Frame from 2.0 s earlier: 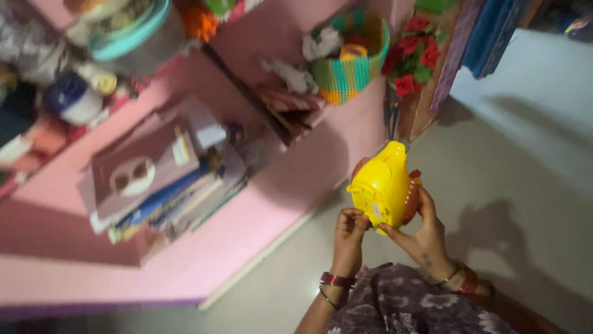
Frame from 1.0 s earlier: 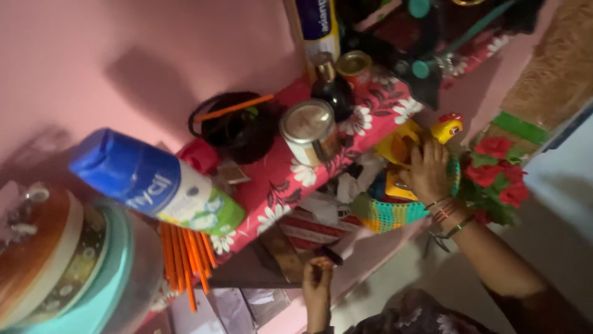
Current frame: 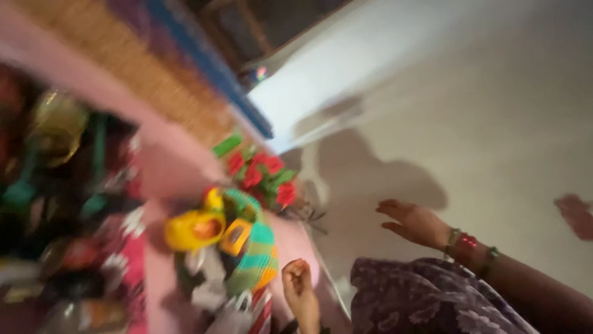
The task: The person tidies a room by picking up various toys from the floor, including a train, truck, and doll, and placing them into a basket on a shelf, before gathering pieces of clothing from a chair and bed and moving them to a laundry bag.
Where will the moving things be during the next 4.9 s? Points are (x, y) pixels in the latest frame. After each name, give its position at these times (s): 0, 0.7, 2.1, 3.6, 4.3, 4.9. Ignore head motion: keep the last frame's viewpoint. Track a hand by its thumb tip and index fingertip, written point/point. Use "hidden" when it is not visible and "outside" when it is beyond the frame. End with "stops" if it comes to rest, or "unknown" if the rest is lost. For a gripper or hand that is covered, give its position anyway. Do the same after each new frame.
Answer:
left hand: (306, 269)/(302, 266) outside outside outside outside outside
right hand: (386, 227)/(377, 209) outside outside outside outside outside

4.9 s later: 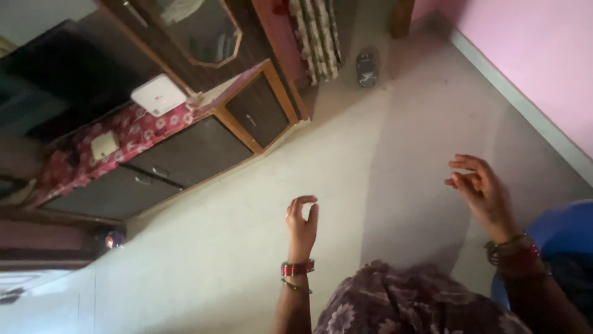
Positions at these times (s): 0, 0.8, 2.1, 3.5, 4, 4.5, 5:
grey toy jeep: (367, 69) (367, 69) (367, 69) (310, 98) (310, 128) (348, 279) outside
left hand: (316, 208)/(314, 202) (354, 49)/(351, 43) (382, 103)/(367, 107) (356, 110)/(337, 115) (371, 151)/(362, 150) (429, 301)/outside outside
right hand: (456, 181)/(457, 163) (443, 15)/(445, 5) (287, 78)/(263, 65) (333, 66)/(299, 63) (336, 88)/(298, 89) (345, 213)/(299, 231) outside

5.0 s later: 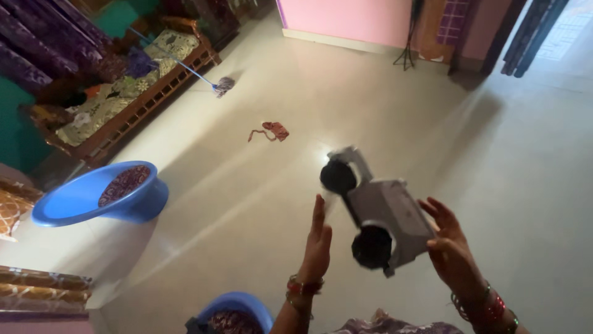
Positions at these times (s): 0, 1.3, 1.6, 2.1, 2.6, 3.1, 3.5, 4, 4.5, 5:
grey toy jeep: (378, 213) (383, 8) outside outside outside outside outside stops
left hand: (329, 227)/(319, 197) (374, 14)/(370, 8) outside outside outside outside outside outside outside outside
right hand: (427, 245)/(427, 205) outside outside outside outside outside outside outside outside outside

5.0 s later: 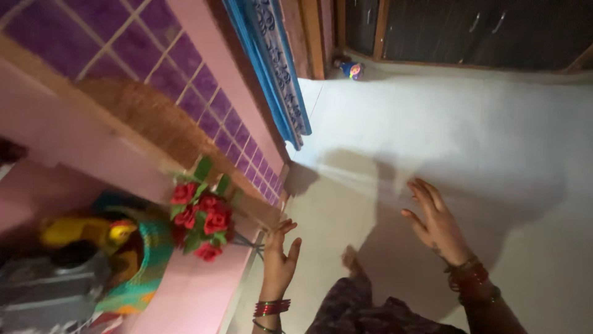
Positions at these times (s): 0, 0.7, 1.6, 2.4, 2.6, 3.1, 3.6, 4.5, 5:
wheeled doll in blue dress: (349, 70) (349, 70) (349, 70) (349, 70) (349, 70) (349, 70) (337, 64) (335, 40) outside
left hand: (298, 239)/(294, 224) (353, 87)/(353, 78) (349, 23)/(346, 20) outside outside (342, 23)/(328, 19) (334, 60)/(323, 59) (335, 48)/(339, 53) outside/(353, 3)
right hand: (404, 213)/(410, 184) (418, 87)/(423, 68) (397, 6)/outside outside outside (367, 45)/(352, 48) (346, 69)/(340, 74) (354, 18)/(337, 15) outside

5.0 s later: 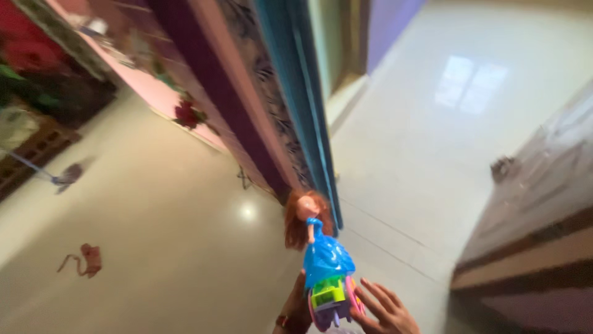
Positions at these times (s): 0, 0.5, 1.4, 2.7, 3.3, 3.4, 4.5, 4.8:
wheeled doll in blue dress: (324, 260) (220, 277) (80, 205) (137, 35) (132, 19) (131, 17) (142, 10) (137, 11)
left hand: (300, 269)/(330, 263) (210, 285)/(234, 262) (105, 223)/(85, 215) (103, 91)/(105, 89) (118, 80)/(122, 78) (117, 75)/(119, 72) (111, 72)/(112, 69) (105, 69)/(105, 64)
right hand: (359, 314)/(355, 307) (288, 300)/(279, 288) (104, 227)/(105, 186) (141, 49)/(160, 37) (141, 34)/(151, 18) (140, 33)/(149, 16) (152, 33)/(153, 16) (122, 45)/(125, 30)

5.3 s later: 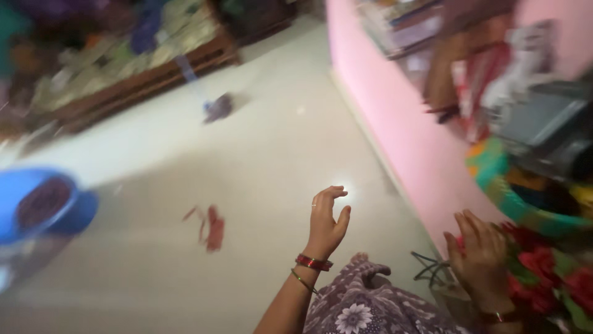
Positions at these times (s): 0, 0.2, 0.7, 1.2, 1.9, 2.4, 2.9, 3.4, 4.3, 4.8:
left hand: (347, 209)/(344, 195) (305, 248)/(300, 235) (233, 325)/(224, 313) (122, 332)/(110, 325) outside outside outside outside outside outside
right hand: (446, 236)/(458, 215) (409, 246)/(413, 226) (302, 270)/(295, 255) (179, 272)/(169, 259) (73, 239)/(58, 233) (47, 282)/(27, 285) outside outside outside outside

